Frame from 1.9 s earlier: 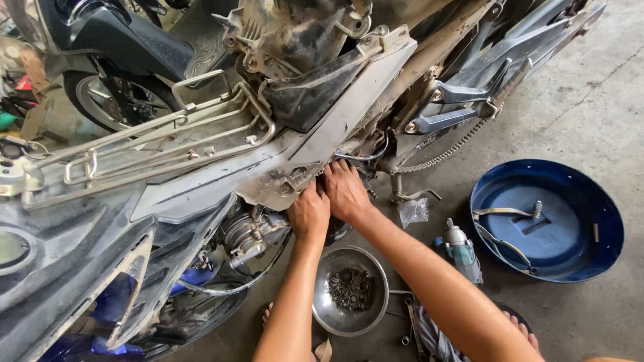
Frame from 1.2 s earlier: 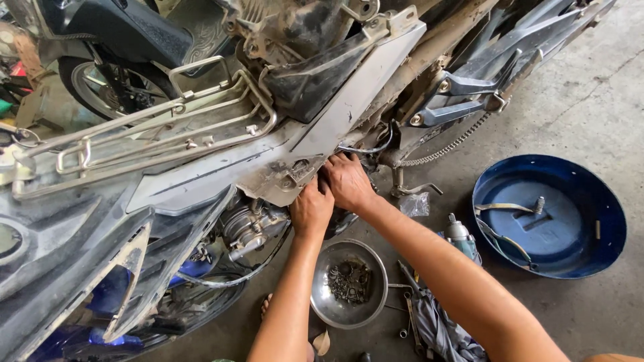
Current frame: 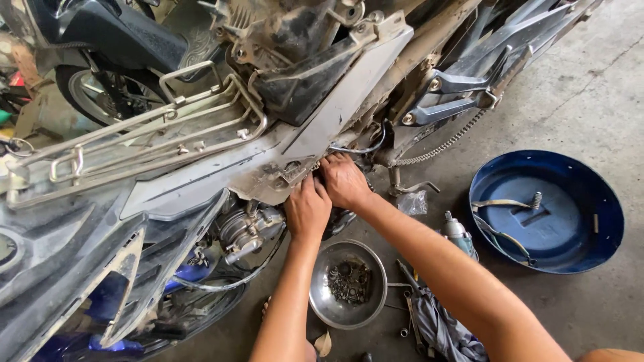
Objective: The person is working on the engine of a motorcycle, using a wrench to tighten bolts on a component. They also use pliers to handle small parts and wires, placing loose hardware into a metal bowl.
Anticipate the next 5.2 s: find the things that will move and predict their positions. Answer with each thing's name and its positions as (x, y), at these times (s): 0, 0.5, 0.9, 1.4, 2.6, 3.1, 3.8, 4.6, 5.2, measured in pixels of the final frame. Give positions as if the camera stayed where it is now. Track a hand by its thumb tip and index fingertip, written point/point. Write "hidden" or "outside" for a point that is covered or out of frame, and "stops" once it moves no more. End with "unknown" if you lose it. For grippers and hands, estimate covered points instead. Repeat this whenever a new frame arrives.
left hand: (313, 184)/(315, 177) (312, 208)/(315, 179) (319, 225)/(314, 190) (331, 311)/(333, 276) (338, 324)/(345, 298) (327, 331)/(333, 307) (330, 341)/(332, 315) (326, 339)/(329, 311) (338, 338)/(340, 313)
right hand: (315, 182)/(325, 170) (313, 194)/(325, 172) (313, 194)/(325, 166) (310, 195)/(331, 169) (308, 195)/(328, 162) (347, 165)/(329, 154) (353, 163)/(331, 156) (336, 162)/(348, 174) (366, 163)/(359, 155)

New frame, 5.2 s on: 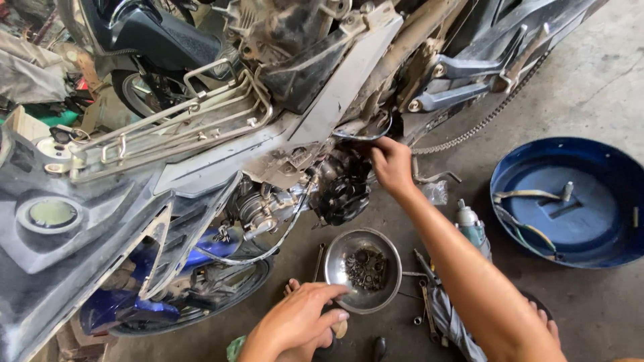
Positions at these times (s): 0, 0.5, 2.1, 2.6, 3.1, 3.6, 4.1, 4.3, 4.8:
grey control cable: (274, 248) (274, 248) (274, 248) (274, 248) (274, 248) (294, 212) (300, 216) (300, 217) (291, 234)
right hand: (376, 153)/(371, 146) (387, 191)/(379, 182) (384, 187)/(383, 174) (380, 187)/(381, 172) (355, 182)/(353, 165) (308, 198)/(303, 197) (311, 191)/(307, 198) (310, 193)/(305, 198) (314, 220)/(313, 228)

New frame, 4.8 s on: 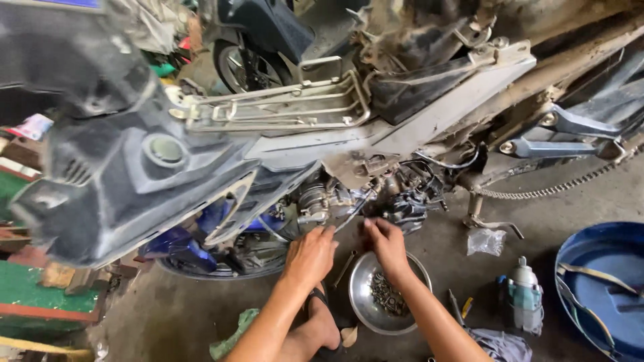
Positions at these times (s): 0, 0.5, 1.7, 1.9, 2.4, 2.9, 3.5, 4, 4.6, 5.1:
steel combination wrench: hidden hidden outside (453, 330) (465, 232) (413, 179) (413, 202) (403, 207) (409, 207) (394, 178)
grey control cable: (337, 228) (340, 231) (351, 211) (357, 208) (312, 249) (308, 246) (313, 248) stops
left hand: (334, 244)/(333, 230) (334, 255)/(332, 230) (356, 219)/(360, 197) (354, 218)/(359, 198) (371, 206)/(369, 197) stops
right hand: (362, 222)/(358, 229) (389, 333)/(396, 335) (445, 322)/(454, 316) (444, 319)/(456, 311) (462, 226)/(454, 233) (417, 175)/(420, 174) (427, 200)/(416, 203) (430, 218)/(424, 218) (436, 218)/(429, 216) (388, 182)/(396, 181)

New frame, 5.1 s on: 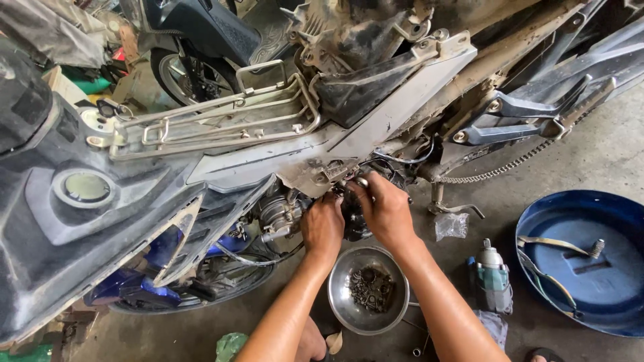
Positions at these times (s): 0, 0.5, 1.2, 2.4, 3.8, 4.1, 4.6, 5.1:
steel combination wrench: (356, 181) (374, 199) (375, 192) (354, 181) (371, 197) (366, 215) (372, 277) (406, 304)
left hand: (339, 204)/(334, 204) (336, 202)/(335, 204) (341, 204)/(338, 203) (336, 208)/(334, 212) (333, 201)/(329, 200) (344, 208)/(340, 206) (344, 213)/(343, 203) (328, 213)/(328, 211)
right hand: (351, 186)/(358, 184) (381, 195)/(375, 195) (388, 187)/(385, 190) (361, 184)/(362, 180) (377, 194)/(375, 197) (374, 235)/(377, 227) (373, 293)/(378, 278) (400, 305)/(404, 301)

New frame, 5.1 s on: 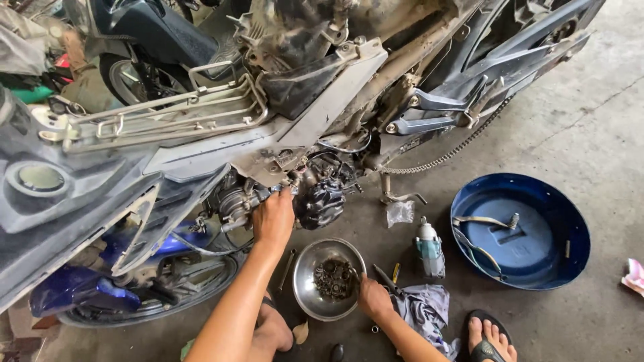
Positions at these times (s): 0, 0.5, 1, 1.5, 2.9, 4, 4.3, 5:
steel bowl of bolts: (329, 280) (329, 280) (329, 280) (329, 280) (337, 274) (341, 261) (341, 261) (312, 270)
steel combination wrench: (366, 285) (377, 288) (381, 286) (382, 286) hidden hidden hidden (386, 301)
grey control cable: (241, 247) (243, 248) (240, 250) (287, 202) (270, 216) stops
left hand: (284, 197)/(284, 196) (283, 196)/(286, 200) (283, 198)/(285, 198) (292, 211)/(294, 191) (292, 222)/(301, 211) (276, 234)/(283, 224) (277, 239)/(286, 229) (273, 245)/(283, 239)
right hand: (361, 285)/(365, 282) (375, 287)/(383, 287) (382, 288)/(387, 288) (388, 290)/(389, 291) (366, 271)/(374, 262) (365, 228)/(368, 224) (347, 202)/(353, 186) (343, 277)/(344, 293)

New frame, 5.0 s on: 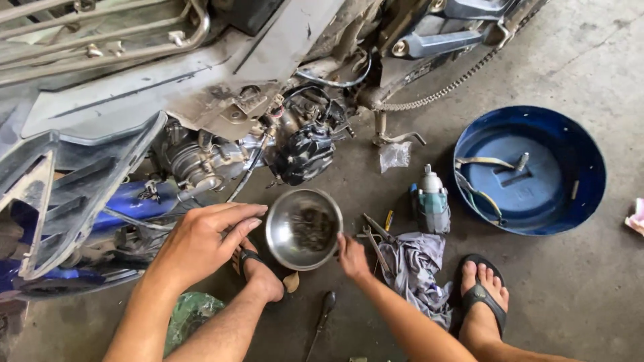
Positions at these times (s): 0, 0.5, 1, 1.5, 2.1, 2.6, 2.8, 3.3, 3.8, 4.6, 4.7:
T-handle socket wrench: (360, 236) (360, 236) (350, 240) (310, 209) (412, 153) (365, 197) (367, 196) (360, 205) (322, 191) (372, 126) (371, 126)
left hand: (250, 225)/(264, 215) (257, 223)/(270, 211) (256, 226)/(270, 214) (298, 236)/(301, 219) (276, 201)/(281, 189) (344, 212)/(351, 215) (345, 209)/(356, 213) (346, 206)/(349, 224) (312, 184)/(309, 185) (324, 143)/(312, 108) (328, 152)/(326, 125)
right hand: (338, 234)/(338, 249) (371, 233)/(371, 225) (350, 244)/(353, 238) (308, 216)/(305, 203) (410, 145)/(408, 146) (502, 163)/(469, 193) (511, 163)/(476, 191) (478, 180)/(454, 204) (358, 198)/(345, 212) (402, 153)/(394, 147) (401, 153)/(393, 146)

